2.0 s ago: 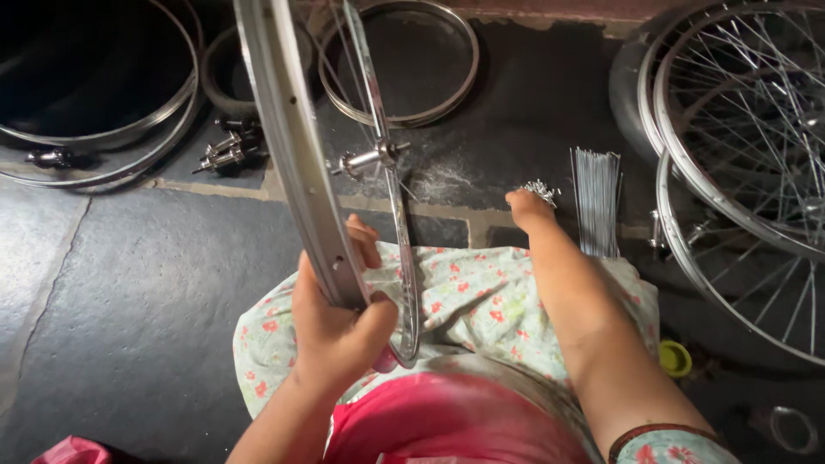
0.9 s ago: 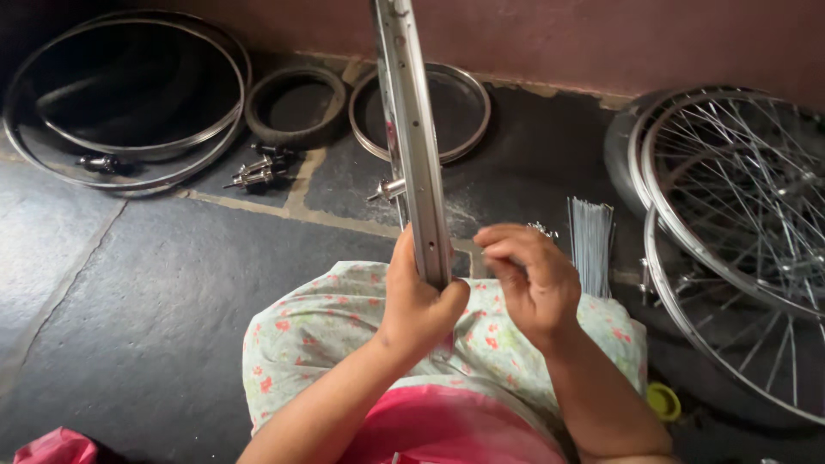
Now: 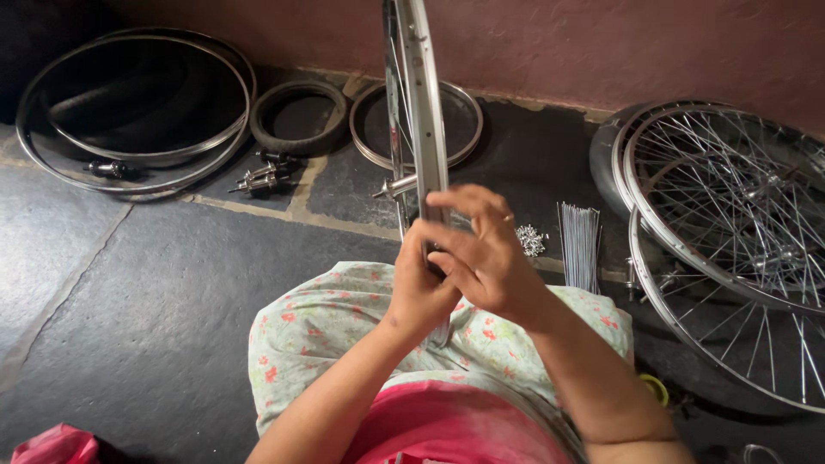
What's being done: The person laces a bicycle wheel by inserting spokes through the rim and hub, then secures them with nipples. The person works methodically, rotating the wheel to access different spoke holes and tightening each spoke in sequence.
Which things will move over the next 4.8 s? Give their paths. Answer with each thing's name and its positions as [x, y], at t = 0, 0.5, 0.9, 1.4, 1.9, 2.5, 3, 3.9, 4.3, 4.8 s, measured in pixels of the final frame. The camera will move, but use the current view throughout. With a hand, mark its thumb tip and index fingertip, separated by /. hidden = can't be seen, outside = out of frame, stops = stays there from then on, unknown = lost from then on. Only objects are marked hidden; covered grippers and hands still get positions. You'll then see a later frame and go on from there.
partly laced silver bicycle wheel with hub: [423, 180] [418, 183] [418, 185] [420, 185] [413, 183] [400, 177] [397, 175] [401, 152] [416, 166] [417, 176]
small silver spoke nipple: hidden hidden [429, 260] [422, 262] [415, 265] [392, 266] [384, 256] hidden hidden hidden
left hand: [463, 260]/[446, 229] [458, 273]/[442, 237] [455, 275]/[442, 236] [456, 278]/[445, 243] [447, 274]/[431, 232] [408, 288]/[417, 231] [402, 275]/[411, 222] [411, 250]/[407, 217] [427, 263]/[417, 230] [432, 281]/[422, 268]
right hand: [434, 257]/[427, 229] [438, 271]/[429, 253] [425, 275]/[431, 245] [431, 274]/[427, 260] [419, 272]/[422, 261] [481, 204]/[485, 204] [423, 237]/[421, 232] [450, 231]/[443, 228] [453, 252]/[455, 229] [427, 231]/[429, 210]

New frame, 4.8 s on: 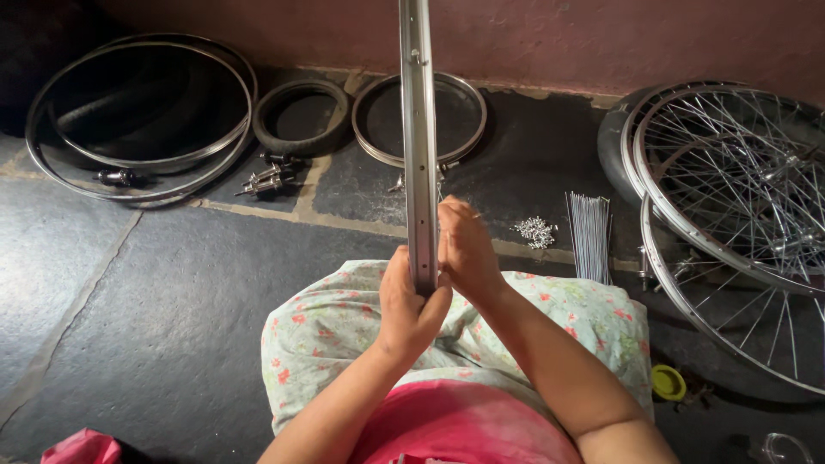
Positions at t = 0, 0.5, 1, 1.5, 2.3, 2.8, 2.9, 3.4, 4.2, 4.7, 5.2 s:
partly laced silver bicycle wheel with hub: [421, 173] [421, 174] [420, 172] [432, 175] [416, 173] [405, 174] [403, 170] [415, 168] [425, 175] stops
left hand: [440, 277]/[430, 266] [431, 275]/[422, 265] [430, 271]/[419, 259] [438, 279]/[427, 264] [431, 307]/[433, 263] [421, 322]/[424, 288] [421, 322]/[425, 287] [438, 303]/[436, 282] [456, 278]/[446, 246] [461, 283]/[452, 256] [469, 286]/[455, 263]
right hand: [433, 227]/[435, 207] [440, 237]/[432, 214] [426, 252]/[425, 230] [428, 259]/[427, 230] [532, 219]/[528, 211] [510, 239]/[509, 240] [509, 244]/[507, 245] [482, 217]/[479, 214] [432, 284]/[434, 270] [442, 290]/[438, 277] [453, 296]/[442, 277]

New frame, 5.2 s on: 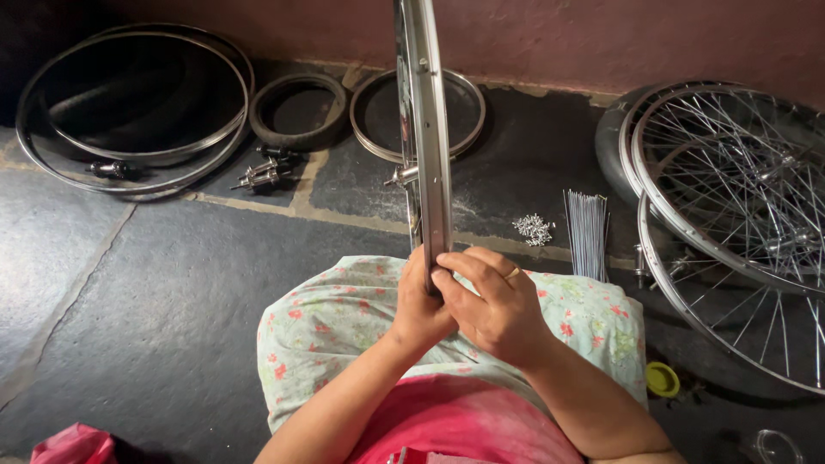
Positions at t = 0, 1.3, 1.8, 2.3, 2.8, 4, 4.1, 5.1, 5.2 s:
partly laced silver bicycle wheel with hub: [427, 174] [432, 174] [433, 174] [430, 176] [428, 176] [428, 177] [428, 176] [420, 171] [410, 170]
small silver spoke nipple: hidden hidden [439, 291] [436, 293] [434, 294] hidden hidden [426, 306] [415, 310]
left hand: [466, 282]/[452, 259] [460, 288]/[456, 262] [460, 290]/[455, 265] [459, 290]/[452, 267] [457, 292]/[451, 266] [458, 298]/[450, 272] [460, 297]/[453, 276] [414, 328]/[379, 275] [381, 291]/[351, 242]
right hand: [451, 292]/[440, 273] [447, 301]/[441, 283] [443, 301]/[442, 288] [445, 305]/[439, 289] [438, 304]/[438, 291] [440, 309]/[437, 295] [437, 307]/[436, 297] [418, 322]/[439, 267] [405, 329]/[428, 266]

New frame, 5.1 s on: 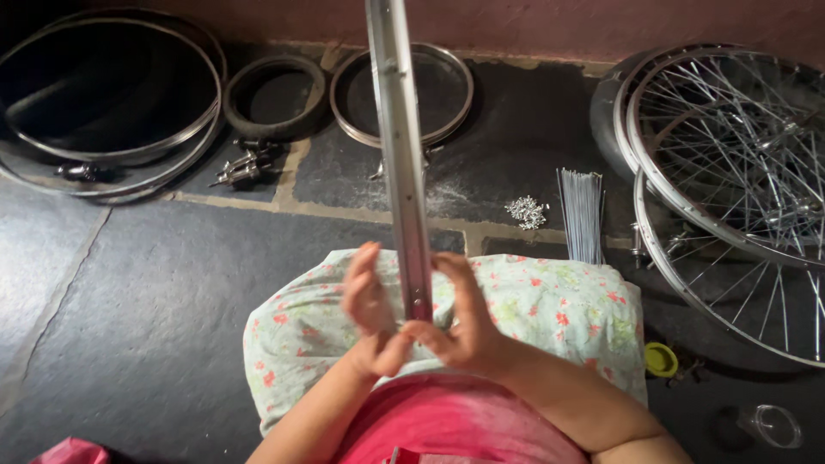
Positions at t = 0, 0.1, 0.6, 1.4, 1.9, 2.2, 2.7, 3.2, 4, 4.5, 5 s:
partly laced silver bicycle wheel with hub: [404, 161] [393, 160] [374, 170] [357, 140] [408, 164] [359, 168] [356, 172] [316, 123] [342, 162] [379, 167] [360, 138]
left hand: [407, 325]/[365, 276] [371, 289]/[335, 241] [409, 181]/[407, 166] [368, 141]/[361, 148] [374, 168]/[367, 169] [362, 179]/[356, 180] [365, 181]/[366, 183] [364, 127]/[362, 132] [369, 170]/[366, 170] [386, 185]/[380, 180] [369, 148]/[366, 149]
right hand: [410, 320]/[428, 262] [397, 327]/[418, 261] [378, 358]/[378, 313] [386, 319]/[388, 313] [391, 294]/[378, 286] [460, 209]/[443, 183] [371, 257]/[331, 165] [414, 329]/[396, 325] [459, 150]/[429, 122] [401, 275]/[367, 137] [384, 349]/[378, 348]

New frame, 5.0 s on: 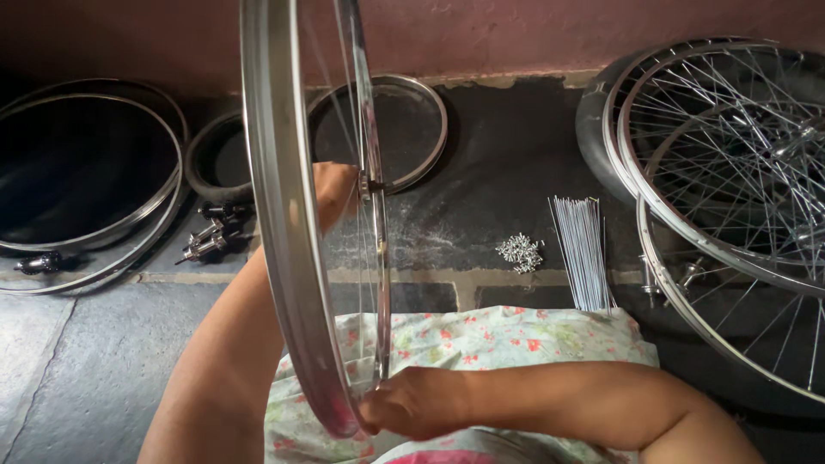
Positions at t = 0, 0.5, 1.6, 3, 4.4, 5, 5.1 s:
partly laced silver bicycle wheel with hub: [329, 191] [305, 196] [327, 211] [325, 207] [332, 219] [340, 220] [341, 220]
thin steel spoke: hidden hidden hidden hidden hidden [607, 251] [596, 202]
left hand: [344, 194]/[340, 195] [332, 191]/[328, 198] [355, 213]/[357, 217] [355, 210]/[358, 193] [363, 218]/[363, 207] stops
right hand: [380, 428]/[373, 427] [395, 364]/[381, 364] outside/[226, 393] [393, 353]/[380, 351] [590, 279]/[608, 274] [603, 252]/[612, 257] [607, 234]/[611, 238]

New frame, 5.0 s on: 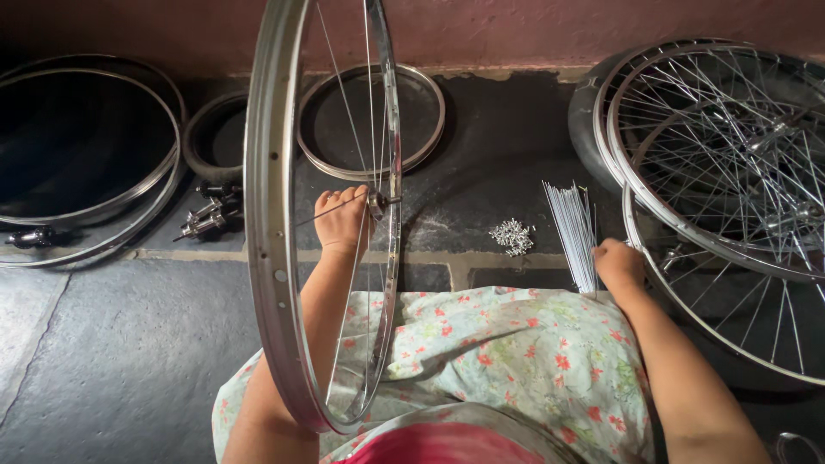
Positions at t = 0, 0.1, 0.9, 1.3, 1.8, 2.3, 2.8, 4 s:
partly laced silver bicycle wheel with hub: [338, 204] [338, 204] [333, 208] [330, 211] [335, 217] [334, 222] [316, 224] [301, 220]
thin steel spoke: [594, 242] [585, 195] [395, 270] [392, 277] [398, 274] [404, 272] [410, 270] [295, 269]
left hand: [365, 206]/[364, 193] [366, 203]/[366, 191] [364, 207]/[365, 193] [360, 211]/[361, 200] [356, 209]/[358, 202] [360, 216]/[363, 208] [353, 273]/[321, 251] [179, 327]/[172, 306]
right hand: [590, 243]/[598, 249] [594, 225]/[598, 230] [407, 261]/[417, 259] [392, 276]/[389, 279] [394, 233]/[387, 198] [382, 226]/[371, 204] [381, 225]/[372, 209] [369, 223]/[361, 207]

